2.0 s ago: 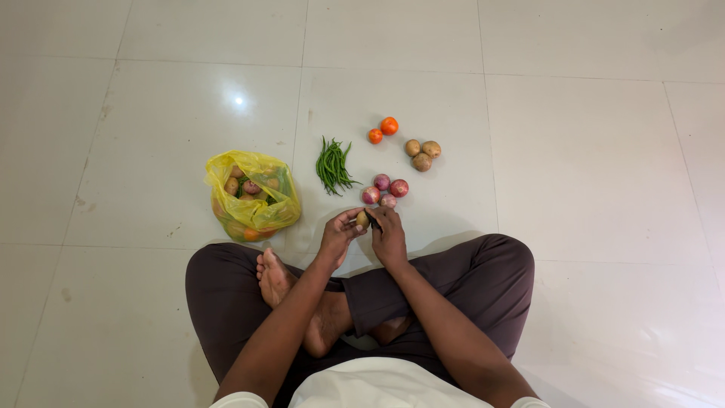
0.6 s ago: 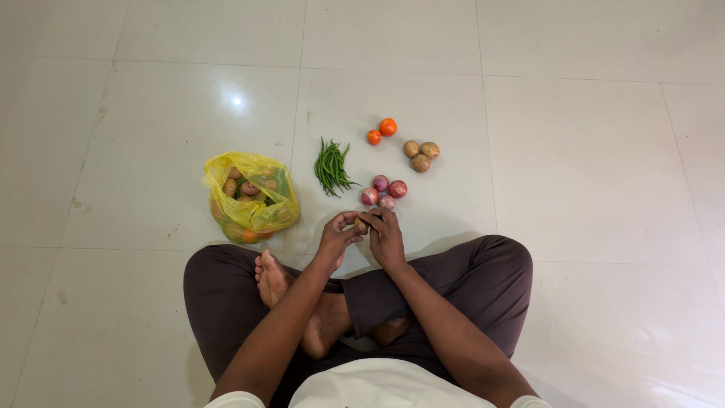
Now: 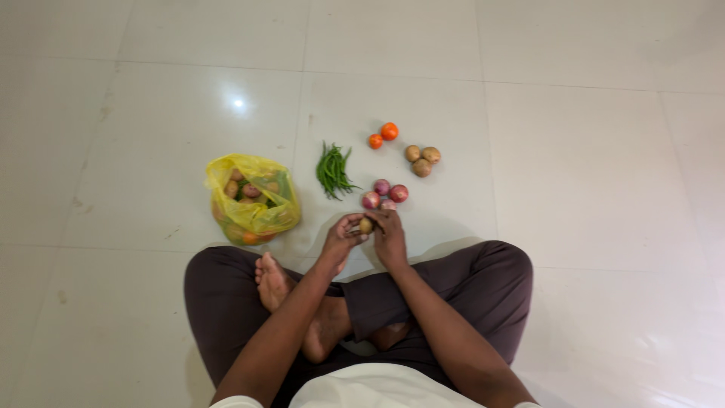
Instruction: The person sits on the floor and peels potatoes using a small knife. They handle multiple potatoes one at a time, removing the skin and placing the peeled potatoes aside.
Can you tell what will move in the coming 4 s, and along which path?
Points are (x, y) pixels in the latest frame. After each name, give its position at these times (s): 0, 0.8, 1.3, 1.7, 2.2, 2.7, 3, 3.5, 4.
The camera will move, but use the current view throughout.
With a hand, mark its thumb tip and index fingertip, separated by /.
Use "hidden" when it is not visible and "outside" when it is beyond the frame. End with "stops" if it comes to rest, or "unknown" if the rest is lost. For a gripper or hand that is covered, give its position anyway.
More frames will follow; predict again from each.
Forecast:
small round potato: (365, 226) (361, 229) (357, 231) (351, 215) (358, 222) stops
small black peeling tool: (376, 227) (370, 228) (366, 230) (362, 228) (368, 224) (372, 222) (370, 222) (368, 222) (373, 226)
left hand: (366, 236)/(364, 217) (359, 231)/(359, 219) (360, 236)/(356, 215) (349, 219)/(351, 209) (358, 229)/(359, 212) stops

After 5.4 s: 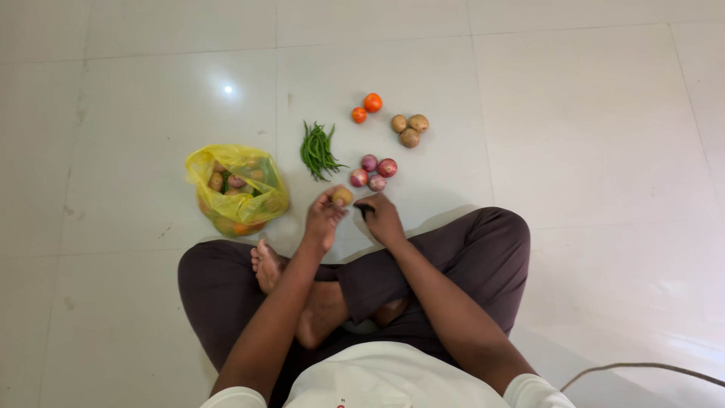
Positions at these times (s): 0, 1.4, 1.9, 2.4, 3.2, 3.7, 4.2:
small round potato: (341, 197) (402, 135) (391, 132) stops
oval potato: (215, 181) (215, 181) (215, 181) (215, 181) (215, 181) (224, 190) (231, 198)
small black peeling tool: (364, 210) hidden (347, 253) (353, 246) (362, 234) (346, 263) (337, 269)
left hand: (342, 202)/(341, 185) (423, 157)/(418, 113) (375, 157)/(370, 138) (372, 262)/(367, 261) (236, 191)/(235, 187) (245, 213)/(246, 206) (244, 209)/(226, 186)
right hand: (367, 210)/(357, 201) (345, 236)/(341, 228) (354, 255)/(344, 256) (366, 251)/(366, 249) (367, 235)/(358, 234) (352, 272)/(342, 274) (340, 281)/(328, 278)

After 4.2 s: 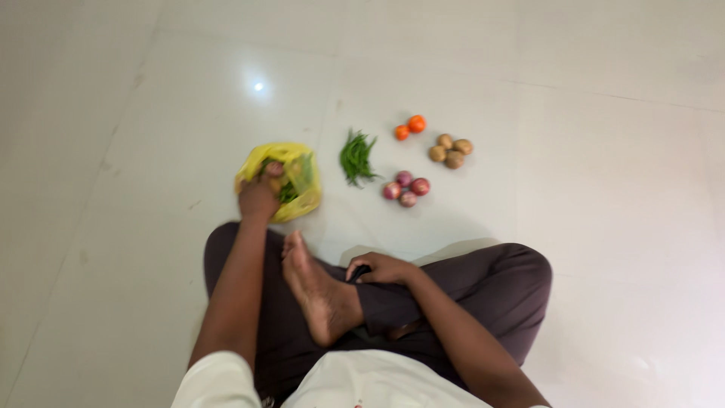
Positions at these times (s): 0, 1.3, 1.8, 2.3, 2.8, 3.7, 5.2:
oval potato: (267, 185) (360, 198) (381, 212) (383, 218) (384, 222) (381, 217) (376, 214)
small black peeling tool: (360, 272) (401, 218) (397, 220) (397, 218) (399, 216) (396, 218) (385, 218)
left hand: (276, 198)/(265, 173) (349, 202)/(352, 187) (381, 222)/(379, 201) (383, 232)/(383, 205) (382, 234)/(385, 209) (379, 226)/(381, 207) (378, 226)/(377, 204)
right hand: (361, 285)/(350, 280) (400, 219)/(397, 209) (395, 221)/(391, 205) (400, 219)/(393, 205) (402, 216)/(394, 203) (398, 219)/(393, 204) (386, 230)/(375, 216)

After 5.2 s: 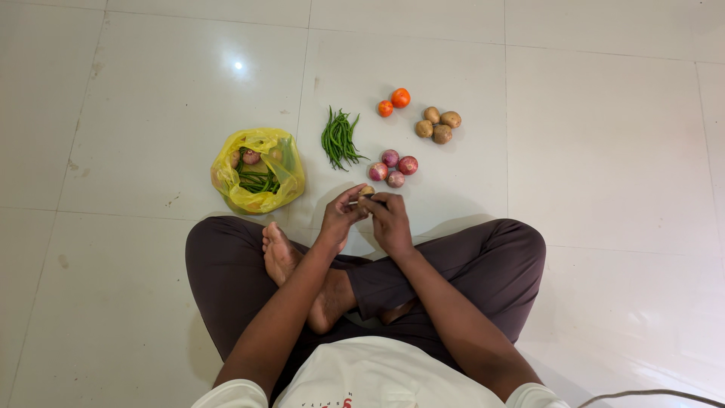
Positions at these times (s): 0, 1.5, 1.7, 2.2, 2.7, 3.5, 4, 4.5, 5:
small black peeling tool: (374, 201) (382, 200) (387, 200) (389, 202) (369, 198) (374, 200) (377, 199) (378, 199) (384, 199)
right hand: (376, 213)/(363, 199) (386, 202)/(373, 190) (388, 203)/(375, 190) (387, 203)/(374, 190) (376, 212)/(363, 199) (380, 206)/(368, 193) (379, 209)/(368, 194) (384, 202)/(374, 188) (387, 200)/(379, 184)

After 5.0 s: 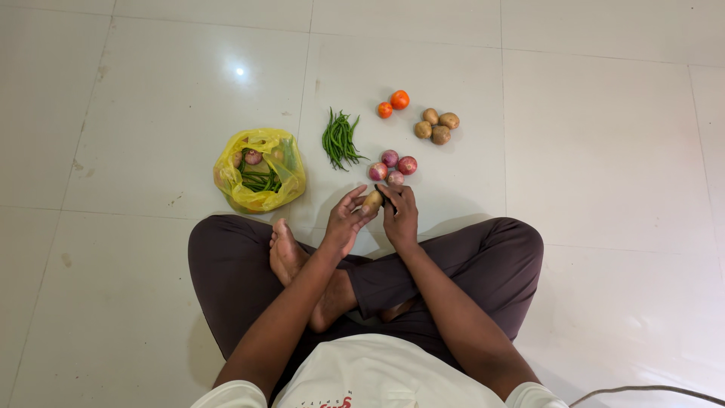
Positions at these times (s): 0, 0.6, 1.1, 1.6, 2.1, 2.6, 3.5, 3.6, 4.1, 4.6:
small black peeling tool: (385, 199) (383, 201) (366, 199) (375, 204) (368, 196) (384, 203) (373, 198) (375, 200) (373, 200) (385, 201)
left hand: (366, 208)/(365, 189) (375, 220)/(369, 198) (364, 209)/(353, 190) (365, 216)/(360, 198) (362, 205)/(356, 191) (367, 218)/(365, 196) (362, 206)/(364, 200) (366, 210)/(364, 197) (365, 207)/(359, 200) (373, 218)/(367, 201)
right hand: (388, 201)/(380, 185) (389, 203)/(375, 188) (373, 212)/(361, 198) (380, 206)/(367, 193) (375, 209)/(362, 196) (385, 204)/(370, 193) (381, 210)/(368, 192) (383, 206)/(371, 192) (381, 207)/(370, 192) (386, 205)/(375, 189)

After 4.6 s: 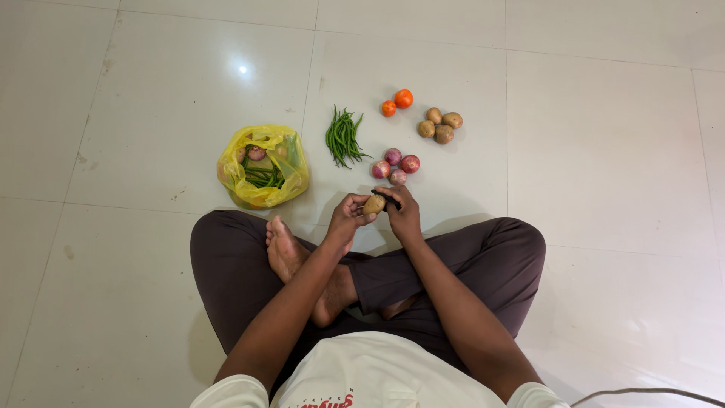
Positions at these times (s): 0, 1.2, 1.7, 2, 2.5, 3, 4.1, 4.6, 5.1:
oval potato: (374, 204) (365, 197) (370, 203) (364, 197) (367, 197) (359, 194) (360, 193) (368, 199) (367, 202)
small black peeling tool: (387, 199) (374, 197) (385, 198) (377, 197) (384, 199) (372, 194) stops
left hand: (375, 216)/(370, 200) (365, 203)/(367, 193) (371, 214)/(368, 191) (367, 205)/(362, 189) (366, 209)/(362, 185) (362, 202)/(358, 183) (363, 203)/(358, 184) (366, 207)/(367, 187) (371, 214)/(367, 190)

